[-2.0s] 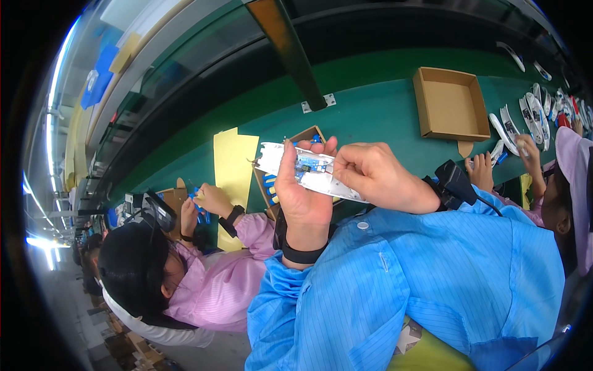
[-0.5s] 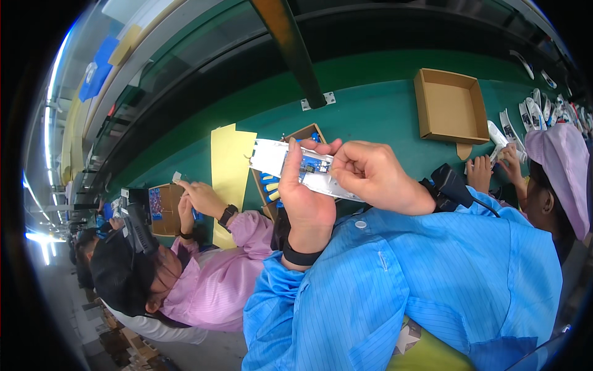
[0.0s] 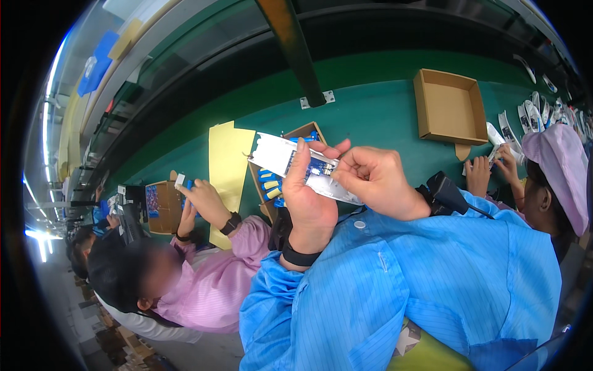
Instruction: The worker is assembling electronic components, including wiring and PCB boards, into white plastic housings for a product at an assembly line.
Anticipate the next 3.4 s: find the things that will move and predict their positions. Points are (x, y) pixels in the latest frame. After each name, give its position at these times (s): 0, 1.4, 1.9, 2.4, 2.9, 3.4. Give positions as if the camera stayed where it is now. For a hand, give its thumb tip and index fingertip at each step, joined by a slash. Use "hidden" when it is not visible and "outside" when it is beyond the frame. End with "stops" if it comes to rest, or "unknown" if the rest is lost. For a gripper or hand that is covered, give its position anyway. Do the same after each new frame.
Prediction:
white plastic housing with circuit board: (309, 169) (328, 180) (339, 190) (345, 194) (346, 194) (327, 144)
left hand: (296, 143)/(317, 143) (291, 150)/(321, 151) (310, 149)/(331, 148) (315, 149)/(339, 147) (319, 152)/(340, 153) (308, 129)/(321, 127)
right hand: (338, 174)/(344, 176) (334, 168)/(336, 167) (352, 179)/(346, 171) (356, 185)/(348, 176) (356, 185)/(345, 176) (350, 169)/(341, 151)

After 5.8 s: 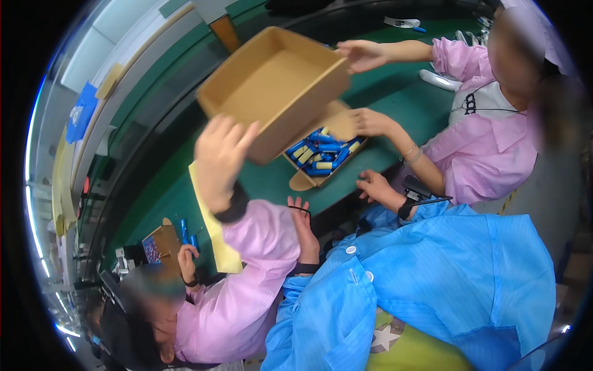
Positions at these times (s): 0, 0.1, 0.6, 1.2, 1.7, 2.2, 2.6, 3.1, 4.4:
blue battery with wire lead: hidden hidden hidden hidden (368, 52) (314, 106) (308, 107) (308, 103) (322, 112)
left hand: (290, 191)/(294, 179) (281, 205)/(287, 193) (306, 184)/(304, 188) (341, 128)/(339, 138) (329, 117)/(329, 123) (319, 108)/(306, 98) (311, 108)/(311, 107) (303, 97)/(313, 94) (284, 108)/(293, 121)
right hand: (356, 181)/(361, 176) (362, 190)/(362, 189) (329, 138)/(329, 134) (373, 56)/(374, 53) (368, 51)/(369, 48) (318, 103)/(317, 103) (321, 79)/(329, 85) (308, 82)/(300, 86) (300, 112)/(303, 118)

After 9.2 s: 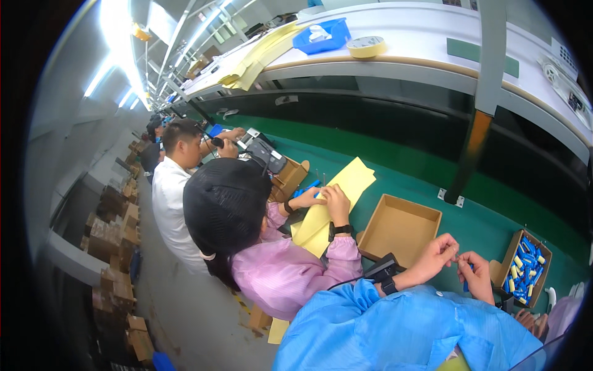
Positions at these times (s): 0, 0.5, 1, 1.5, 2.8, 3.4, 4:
blue battery with wire lead: (467, 276) (469, 273) (472, 264) (467, 262) (462, 273) (452, 267) (451, 269)
left hand: (458, 247)/(457, 251) (454, 244)/(455, 248) (447, 236)/(454, 244) (446, 240)/(447, 241) (449, 249)/(451, 240) (442, 247)/(440, 247) (441, 244)/(437, 249)
right hand: (460, 263)/(457, 266) (462, 259)/(459, 260) (462, 258)/(462, 255) (456, 262)/(462, 250) (457, 261)/(452, 260) (444, 266)/(440, 267) (444, 266)/(442, 274)

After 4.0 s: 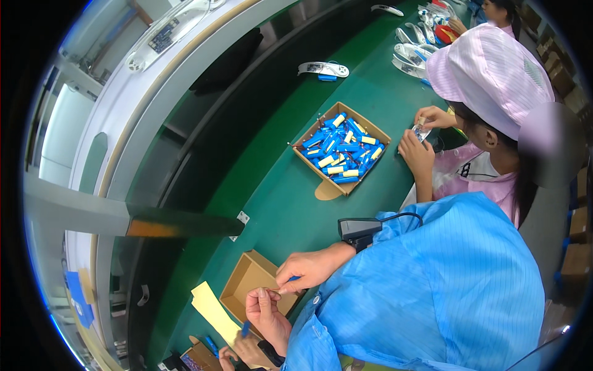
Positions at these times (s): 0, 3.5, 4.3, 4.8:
left hand: (260, 291)/(266, 293) outside/(459, 370) (197, 281)/(261, 256) (339, 263)/(372, 263)
right hand: (284, 293)/(295, 289) (438, 150)/(423, 137) (303, 254)/(309, 256) (395, 173)/(400, 159)

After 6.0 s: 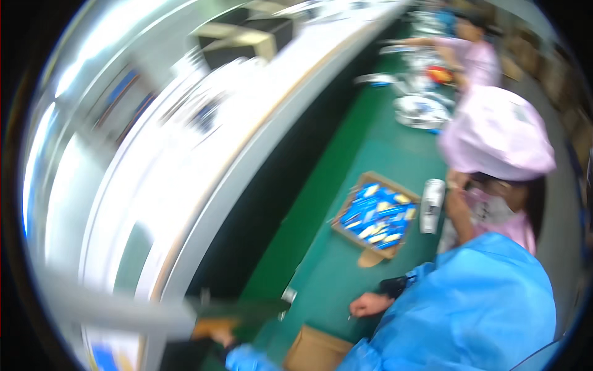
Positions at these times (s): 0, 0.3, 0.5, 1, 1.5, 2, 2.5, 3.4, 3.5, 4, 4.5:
blue battery with wire lead: hidden hidden hidden hidden hidden (365, 304) (383, 331) (378, 320) (377, 318) (361, 310) (361, 320)
white plastic housing with circuit board: hidden hidden hidden hidden hidden (245, 359) outside outside outside outside outside
left hand: (220, 318)/(217, 319) (211, 300)/(206, 300) (209, 299)/(204, 299) (217, 307)/(209, 304) (222, 300)/(211, 299) (237, 359)/(234, 341) (307, 367)/(309, 339) (304, 355)/(315, 328) (299, 359)/(308, 334) (306, 356)/(309, 332) (334, 343)/(327, 337)
right hand: (355, 315)/(355, 316) (358, 308)/(360, 309) (426, 235)/(430, 233) (361, 314)/(360, 314) (366, 306)/(370, 307) (338, 298)/(342, 302) (358, 339)/(359, 338) (359, 337)/(359, 336) (359, 334)/(357, 332) (339, 327)/(337, 316) (346, 335)/(342, 332)

